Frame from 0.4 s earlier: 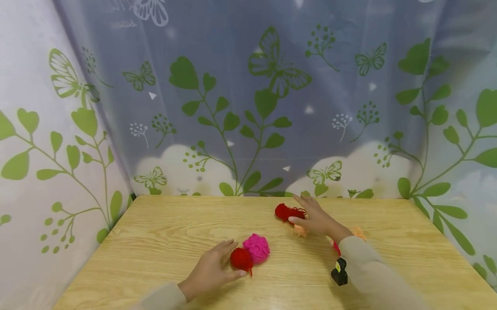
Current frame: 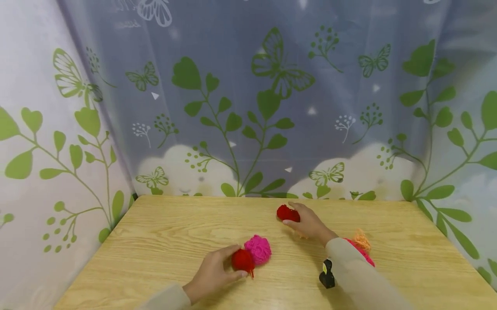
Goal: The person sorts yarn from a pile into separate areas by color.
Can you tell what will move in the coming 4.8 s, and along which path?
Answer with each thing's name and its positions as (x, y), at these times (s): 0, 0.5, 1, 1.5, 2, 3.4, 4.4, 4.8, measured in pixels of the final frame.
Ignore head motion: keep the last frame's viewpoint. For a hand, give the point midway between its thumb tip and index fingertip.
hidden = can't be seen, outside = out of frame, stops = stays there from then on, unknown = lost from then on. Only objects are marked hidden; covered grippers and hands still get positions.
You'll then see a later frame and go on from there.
red yarn ball: (243, 261) (243, 262) (243, 261) (241, 256) (231, 224) (223, 213) stops
red yarn skein with loose strand: (289, 214) (288, 214) (288, 214) (288, 214) (288, 215) (287, 214) (285, 211) (272, 202)
left hand: (245, 254) (245, 252) (246, 253) (242, 248) (234, 219) (225, 208) (225, 212) (224, 212)
right hand: (284, 208) (285, 211) (287, 212) (287, 212) (287, 212) (286, 213) (285, 210) (272, 202)

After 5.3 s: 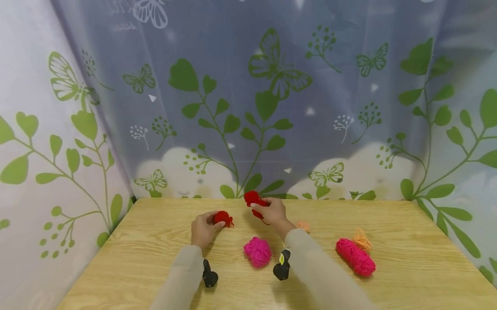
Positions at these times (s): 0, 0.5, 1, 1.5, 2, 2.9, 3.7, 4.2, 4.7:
red yarn skein with loose strand: (256, 201) (246, 202) (237, 208) (235, 217) stops
right hand: (256, 200) (246, 200) (239, 205) (238, 213) (237, 213) (239, 211) (260, 205) (295, 201) (330, 207)

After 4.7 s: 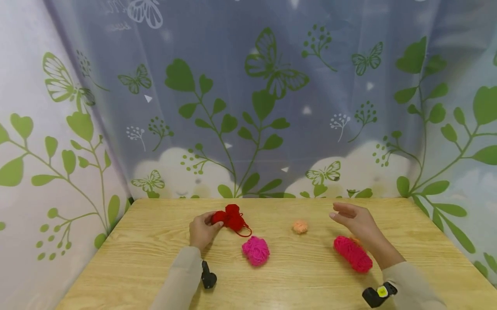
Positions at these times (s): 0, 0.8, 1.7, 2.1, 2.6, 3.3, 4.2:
right hand: (327, 205) (353, 231) (351, 234) stops

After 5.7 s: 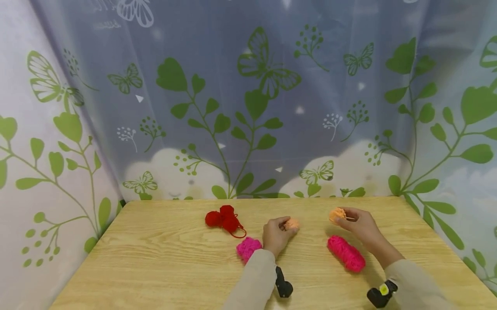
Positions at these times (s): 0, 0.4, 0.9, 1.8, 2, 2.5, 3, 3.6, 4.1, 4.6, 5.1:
small light orange yarn bundle: (338, 215) (312, 210) (304, 217) stops
left hand: (291, 218) (291, 218) (291, 218) (292, 218) (292, 218) (292, 218) (292, 218) (292, 218) (292, 218) (293, 213) (276, 218)
right hand: (331, 210) (309, 205) (301, 212) (301, 210) (303, 209) (319, 213) (338, 235) (339, 246) stops

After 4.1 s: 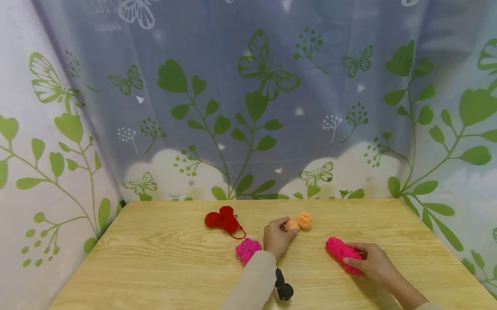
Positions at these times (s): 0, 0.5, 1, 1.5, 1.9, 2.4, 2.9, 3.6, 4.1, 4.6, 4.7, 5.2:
magenta yarn ball: (248, 251) (248, 251) (248, 251) (248, 251) (251, 253) (251, 253) (262, 247) (306, 251) (322, 255) (326, 260) stops
left hand: (291, 219) (293, 214) (276, 219) (261, 236) (255, 244) (252, 247) (262, 240) (304, 244) (319, 248) (324, 253) stops

